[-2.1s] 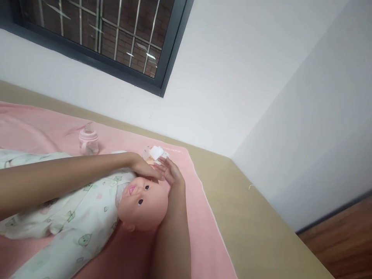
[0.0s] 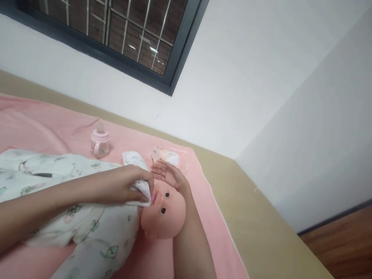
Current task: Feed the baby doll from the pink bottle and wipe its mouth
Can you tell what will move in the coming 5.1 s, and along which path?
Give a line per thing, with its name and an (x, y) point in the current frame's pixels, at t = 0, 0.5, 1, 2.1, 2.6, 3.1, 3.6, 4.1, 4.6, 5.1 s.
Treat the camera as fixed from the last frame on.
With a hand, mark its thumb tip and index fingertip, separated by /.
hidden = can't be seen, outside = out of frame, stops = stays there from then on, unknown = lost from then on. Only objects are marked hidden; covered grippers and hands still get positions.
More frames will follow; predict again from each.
white tissue: (142, 192) (143, 195) (143, 188) (147, 184) (149, 192) (150, 189) (141, 191) (143, 195) (145, 191) (146, 188)
left hand: (147, 199)/(147, 201) (142, 199)/(145, 203) (142, 194)/(146, 198) (144, 186)/(152, 190) (148, 194)/(155, 198) (148, 190)/(156, 195) (146, 196)/(149, 202) (144, 198)/(149, 205) (142, 193)/(149, 201) (140, 190)/(150, 197)

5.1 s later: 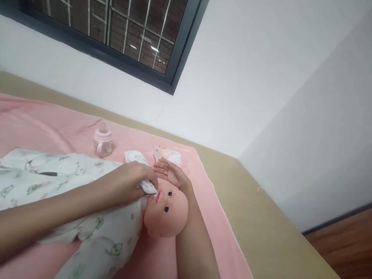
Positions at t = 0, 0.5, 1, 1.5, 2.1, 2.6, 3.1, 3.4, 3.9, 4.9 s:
white tissue: (148, 187) (152, 187) (151, 187) (153, 194) (154, 191) (149, 176) (143, 160) (172, 140) (166, 150) (166, 151)
left hand: (143, 188)/(153, 196) (145, 185)/(154, 192) (145, 186)/(155, 193) (148, 191)/(157, 198) (147, 189)/(157, 195) (155, 174)/(156, 180) (152, 158)/(152, 153) (140, 141)/(139, 130) (128, 130)/(125, 121) (95, 136)/(101, 123)
right hand: (166, 162)/(160, 162) (166, 162)/(160, 161) (166, 162)/(159, 161) (166, 162)/(159, 161) (166, 162)/(159, 161) (170, 161)/(163, 160) (167, 164)/(155, 162) (178, 149)/(175, 146) (168, 158)/(167, 153) (188, 166)/(187, 160)

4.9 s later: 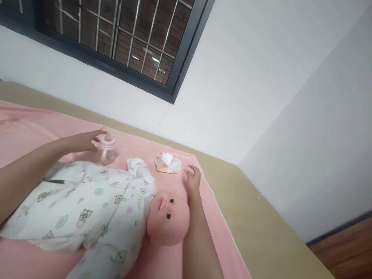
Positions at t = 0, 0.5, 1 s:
clear bottle cap: (188, 174) (189, 174) (197, 170)
left hand: (100, 144)/(106, 132) (110, 150)/(112, 142) (108, 148)/(111, 136)

